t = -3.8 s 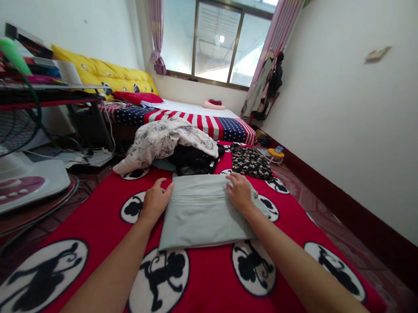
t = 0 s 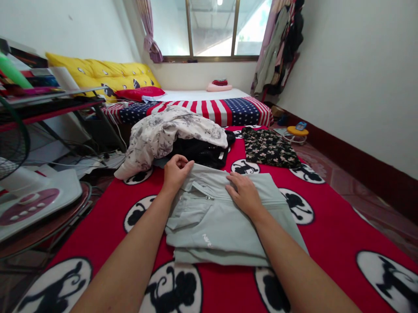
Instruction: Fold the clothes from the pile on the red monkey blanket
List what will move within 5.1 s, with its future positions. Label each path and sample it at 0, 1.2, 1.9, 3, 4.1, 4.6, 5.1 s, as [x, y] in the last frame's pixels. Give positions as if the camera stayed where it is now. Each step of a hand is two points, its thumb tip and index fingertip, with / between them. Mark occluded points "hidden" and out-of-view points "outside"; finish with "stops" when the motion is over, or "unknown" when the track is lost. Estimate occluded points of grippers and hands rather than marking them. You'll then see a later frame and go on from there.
pale green collared shirt: [225, 217] [225, 221] [218, 226] [223, 220] [220, 223] [222, 223] [223, 226]
left hand: [193, 162]/[188, 163] [188, 190]/[192, 182] [170, 221]/[173, 216] [173, 227]/[166, 228] [176, 226]/[177, 226] [164, 218]/[171, 216] [209, 213]/[204, 198]
right hand: [227, 186]/[225, 178] [227, 187]/[225, 177] [202, 221]/[199, 224] [194, 237]/[192, 238] [213, 210]/[209, 213] [211, 218]/[200, 219] [216, 197]/[216, 194]

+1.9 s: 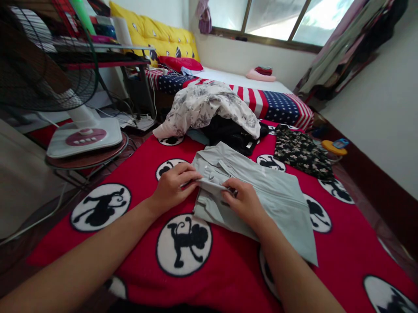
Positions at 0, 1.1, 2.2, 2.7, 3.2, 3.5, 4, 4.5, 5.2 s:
left hand: [198, 182]/[202, 179] [199, 188]/[191, 188] [200, 189]/[201, 189] [191, 179]/[197, 180] [233, 188]/[230, 174] [226, 183]/[227, 182] [224, 181]/[225, 183] [224, 181]/[225, 184] [220, 178]/[219, 186]
right hand: [224, 193]/[220, 194] [215, 202]/[212, 202] [236, 187]/[233, 188] [232, 193]/[223, 190] [240, 178]/[240, 175] [237, 180]/[236, 180] [239, 182]/[235, 182] [240, 181]/[238, 181] [256, 186]/[257, 187]

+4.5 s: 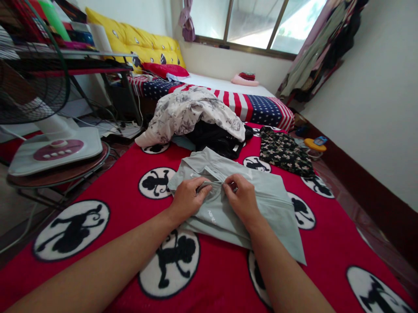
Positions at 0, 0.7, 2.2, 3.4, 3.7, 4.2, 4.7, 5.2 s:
left hand: [211, 187]/[211, 190] [207, 184]/[206, 192] [201, 177]/[202, 170] [221, 188]/[229, 175] [210, 207]/[225, 178] unknown
right hand: [227, 185]/[225, 185] [243, 189]/[243, 190] [230, 182]/[228, 183] [229, 193]/[226, 190] [237, 193]/[231, 193] [223, 208]/[226, 207] [225, 206]/[225, 206] [253, 175]/[251, 174]

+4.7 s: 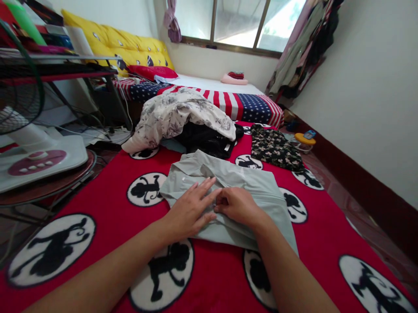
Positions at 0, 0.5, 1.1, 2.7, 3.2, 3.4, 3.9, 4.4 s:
pale green collared shirt: [227, 198] [227, 200] [225, 199] hidden hidden [357, 69] [276, 146] [276, 146]
left hand: [216, 214]/[224, 190] [227, 228]/[227, 187] [178, 177]/[177, 164] [186, 161]/[192, 168] [200, 172]/[203, 175] [200, 172]/[203, 176] stops
right hand: [218, 207]/[218, 207] [244, 174]/[242, 173] [273, 186]/[272, 180] unknown

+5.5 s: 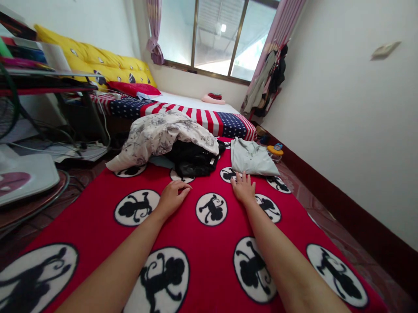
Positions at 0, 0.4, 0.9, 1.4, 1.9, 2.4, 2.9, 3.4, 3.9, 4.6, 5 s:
white shirt with gray floral print: [163, 134] [163, 134] [163, 134] [175, 131] [185, 153] [192, 211] [203, 216] [212, 213] [195, 205] [190, 220] [189, 225]
left hand: [190, 188]/[192, 190] [190, 187]/[192, 189] [181, 184]/[186, 174] [166, 136]/[153, 125] [186, 191]/[191, 180] [188, 184]/[185, 171] [242, 270]/[247, 269] [184, 211]/[182, 207] [166, 185]/[167, 185] [193, 253]/[194, 250] [179, 192]/[179, 175]
right hand: [232, 180]/[237, 173] [218, 185]/[225, 176] [202, 194]/[199, 187] [203, 194]/[199, 189] [223, 177]/[218, 176] [224, 178]/[226, 175] [223, 180]/[232, 170] [257, 182]/[254, 182] [253, 180]/[255, 173] [220, 183]/[222, 173] [218, 191]/[221, 181]

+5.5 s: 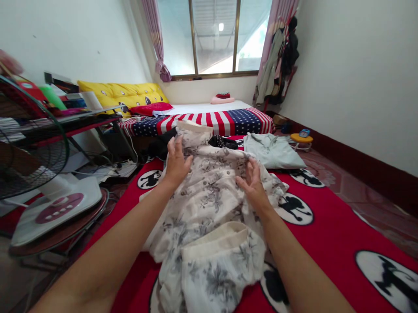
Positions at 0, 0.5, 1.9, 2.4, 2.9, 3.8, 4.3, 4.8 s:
white shirt with gray floral print: [209, 213] [214, 214] [219, 216] [231, 216] [233, 218] [251, 219] [225, 227] [179, 202]
left hand: [190, 159]/[185, 141] [207, 198]/[205, 185] [207, 198]/[206, 186] [208, 199]/[206, 186] [207, 200]/[205, 186] [212, 221]/[212, 223] [168, 189]/[167, 184] [126, 187]/[138, 184]
right hand: [238, 177]/[248, 160] [273, 179]/[280, 170] [246, 181]/[244, 174] [280, 159]/[286, 151] [243, 214]/[237, 201] [206, 232]/[204, 217] [184, 168]/[180, 168] [241, 138]/[233, 133]

